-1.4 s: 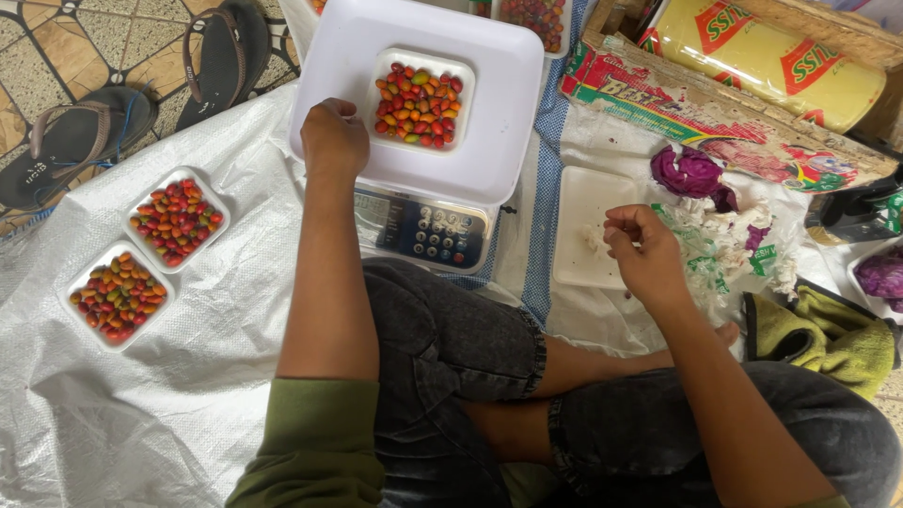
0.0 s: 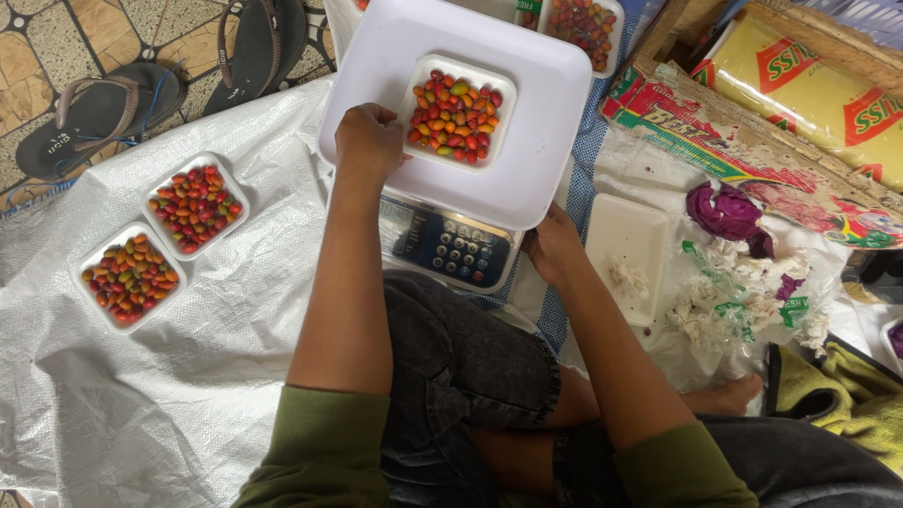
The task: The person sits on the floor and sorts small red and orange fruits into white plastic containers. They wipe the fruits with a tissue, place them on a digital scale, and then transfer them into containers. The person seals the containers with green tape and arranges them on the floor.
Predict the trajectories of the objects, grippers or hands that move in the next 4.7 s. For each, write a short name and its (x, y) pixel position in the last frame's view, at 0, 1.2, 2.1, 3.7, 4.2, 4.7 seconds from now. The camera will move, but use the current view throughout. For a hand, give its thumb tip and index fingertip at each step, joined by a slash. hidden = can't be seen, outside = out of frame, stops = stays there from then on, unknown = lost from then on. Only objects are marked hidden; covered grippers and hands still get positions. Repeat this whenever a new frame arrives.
digital scale with white pan: (450, 150) (441, 147) (516, 143) hidden hidden hidden
open white tray of red and orange fruits: (457, 114) (448, 86) (419, 12) (402, 143) (404, 144) (438, 129)
left hand: (393, 127)/(393, 125) (381, 93)/(376, 97) (350, 41)/(334, 30) (353, 164)/(342, 156) (363, 168)/(357, 173) (387, 156)/(386, 139)
right hand: (516, 185)/(517, 184) (515, 183)/(491, 175) (603, 192)/(583, 162) unknown

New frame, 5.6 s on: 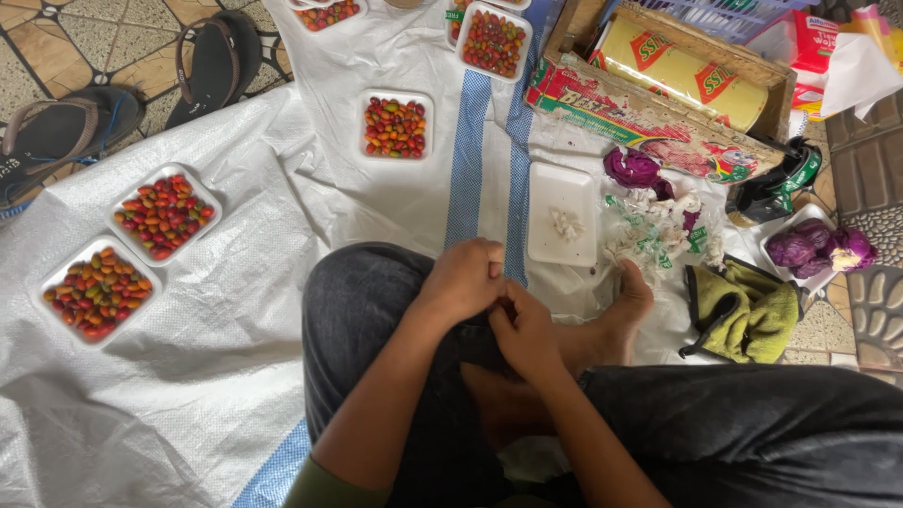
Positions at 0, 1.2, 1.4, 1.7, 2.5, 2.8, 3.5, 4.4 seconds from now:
open white tray of red and orange fruits: (395, 127) (397, 137) (323, 158) (224, 280) (200, 337) stops
open white tray of red and orange fruits: (494, 41) (494, 41) (494, 41) (494, 41) (494, 41) (494, 41) (485, 45) (389, 40)
left hand: (500, 278)/(490, 278) (358, 166)/(357, 157) (284, 200)/(285, 189) (192, 330)/(190, 333) (163, 388)/(150, 383) (332, 228)/(339, 236) (452, 74)/(438, 69) (425, 62)/(427, 69)
right hand: (497, 305)/(490, 305) (428, 159)/(429, 149) (366, 175)/(363, 164) (249, 293)/(263, 271) (242, 346)/(226, 327) (385, 294)/(372, 292) (474, 229)/(466, 221) (462, 225)/(453, 220)

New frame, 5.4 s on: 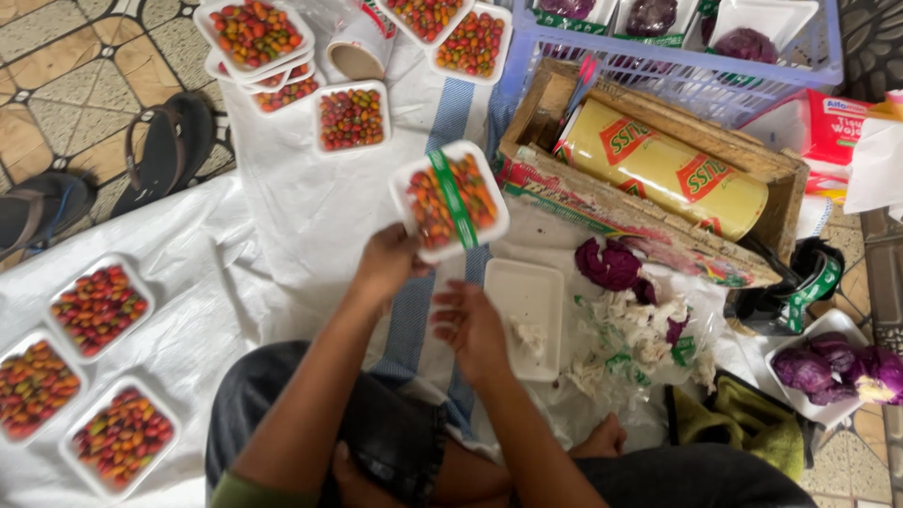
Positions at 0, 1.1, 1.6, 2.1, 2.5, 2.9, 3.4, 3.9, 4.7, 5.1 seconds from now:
wrapped fruit tray with green tape: (450, 200) (471, 308) (459, 296) (416, 285) (416, 285) (416, 285) (416, 285) (424, 277) (457, 353) (486, 354)
empty white foam tray: (525, 319) (525, 319) (525, 319) (525, 319) (542, 322) (603, 328) (555, 348) stops
crumpled white tissue: (528, 336) (528, 336) (528, 336) (547, 325) (562, 320) (555, 340) (552, 387) (500, 438) stops
left hand: (422, 233)/(424, 237) (428, 281)/(446, 282) (421, 273)/(438, 281) (396, 279)/(379, 253) (507, 338)/(489, 334) (532, 338)/(512, 347) (491, 302)/(475, 293) (387, 261)/(379, 261) (464, 343)/(499, 381) (490, 346)/(506, 383)
right hand: (471, 289)/(448, 285) (643, 338)/(643, 340) (540, 339)/(552, 316) (555, 333)/(555, 326) (570, 323)/(572, 312) (564, 339)/(561, 335) (560, 377)/(556, 362) (518, 422)/(509, 409) (538, 371)/(532, 366) (496, 372)/(510, 354)

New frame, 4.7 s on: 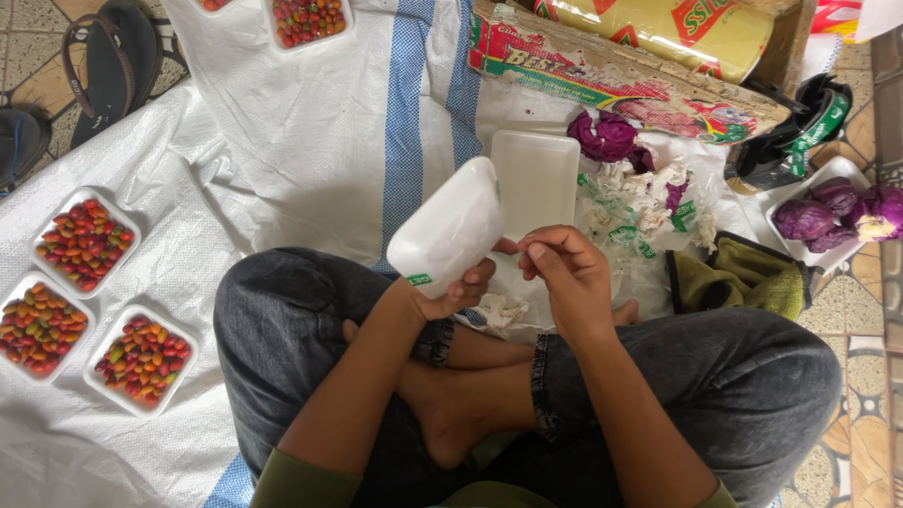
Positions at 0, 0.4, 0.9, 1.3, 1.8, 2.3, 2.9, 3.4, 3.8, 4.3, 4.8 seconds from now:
wrapped fruit tray with green tape: (447, 226) (478, 222) (478, 225) (460, 211) (479, 219) (472, 222) (486, 230) (487, 210) (513, 211) (553, 214) (564, 216)
left hand: (456, 225)/(495, 256) (484, 227)/(504, 260) (490, 214)/(506, 249) (465, 211)/(485, 248) (495, 217)/(513, 252) (495, 217)/(517, 245) (481, 215)/(504, 237) (449, 205)/(469, 219) (453, 199)/(463, 198) (538, 257)/(538, 217) (550, 254)/(550, 232)
right hand: (534, 244)/(528, 240) (491, 246)/(503, 226) (496, 249)/(498, 256) (532, 225)/(529, 217) (510, 236)/(511, 237) (515, 222)/(521, 208) (521, 220)/(524, 212) (460, 277)/(508, 192) (572, 209)/(548, 210) (573, 218)/(534, 215) (551, 242)/(542, 274)

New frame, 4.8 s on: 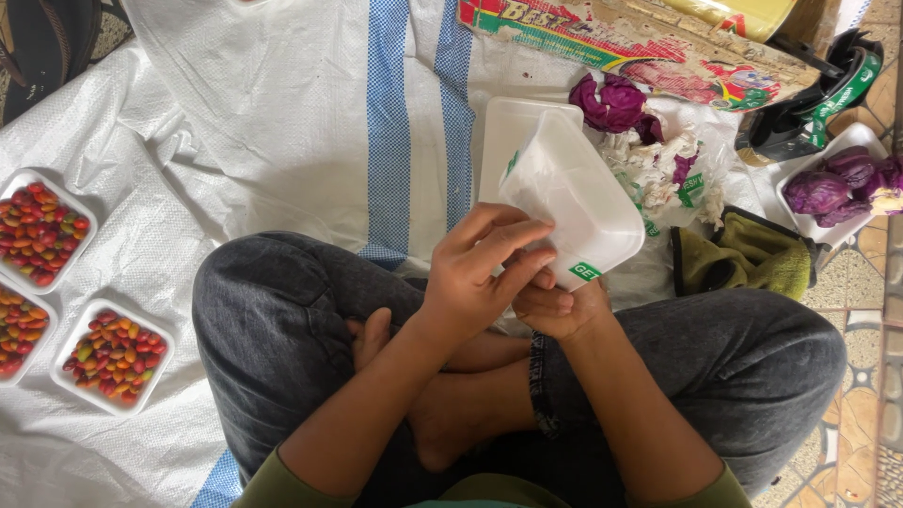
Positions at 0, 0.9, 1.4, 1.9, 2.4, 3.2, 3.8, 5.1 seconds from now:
wrapped fruit tray with green tape: (570, 202) (568, 210) (551, 216) (538, 216) (521, 237) (566, 217) (552, 217) (551, 202)
left hand: (552, 244)/(553, 220) (544, 255)/(538, 240) (522, 252)/(515, 250) (515, 254)/(513, 253) (484, 227)/(495, 233) (539, 256)/(530, 213) (533, 247)/(535, 237) (531, 288)/(511, 208)
right hand: (550, 224)/(541, 259) (532, 230)/(531, 277) (532, 232)/(522, 278) (559, 205)/(515, 235) (542, 203)/(500, 217) (574, 203)/(518, 181) (564, 201)/(513, 186) (576, 181)/(558, 169)

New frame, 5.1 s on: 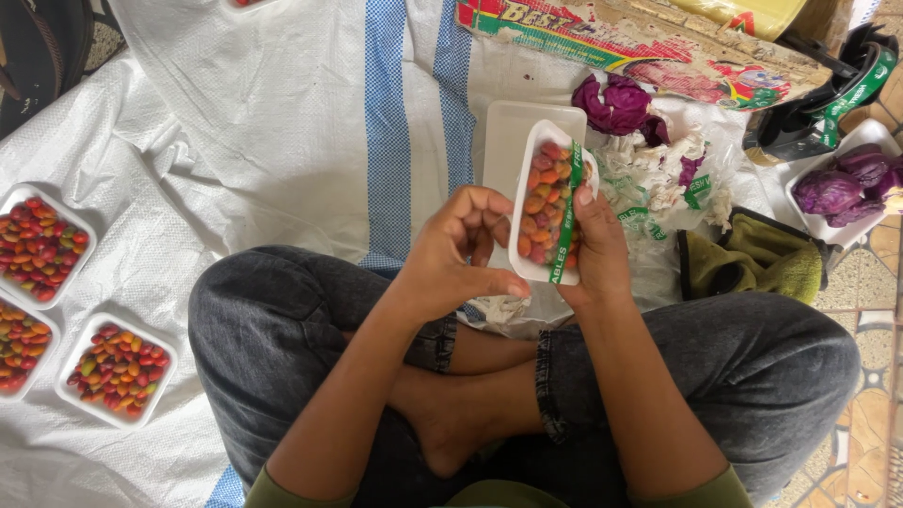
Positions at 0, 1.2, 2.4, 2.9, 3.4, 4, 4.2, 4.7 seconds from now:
wrapped fruit tray with green tape: (552, 205) (551, 198) (553, 218) (558, 211) (561, 206) (523, 230) (515, 236) (516, 279)
left hand: (531, 294)/(510, 211) (529, 246)/(514, 237) (558, 313)/(544, 229) (562, 266)/(539, 240) (577, 282)/(551, 226) (498, 195)/(505, 176) (496, 196)/(500, 188) (521, 257)/(510, 244)
right hand: (577, 183)/(558, 170) (569, 186)/(562, 175) (579, 186)/(535, 182) (592, 168)/(561, 184) (597, 184)/(563, 192) (573, 183)/(529, 180) (613, 175)/(533, 175) (537, 222)/(514, 247)

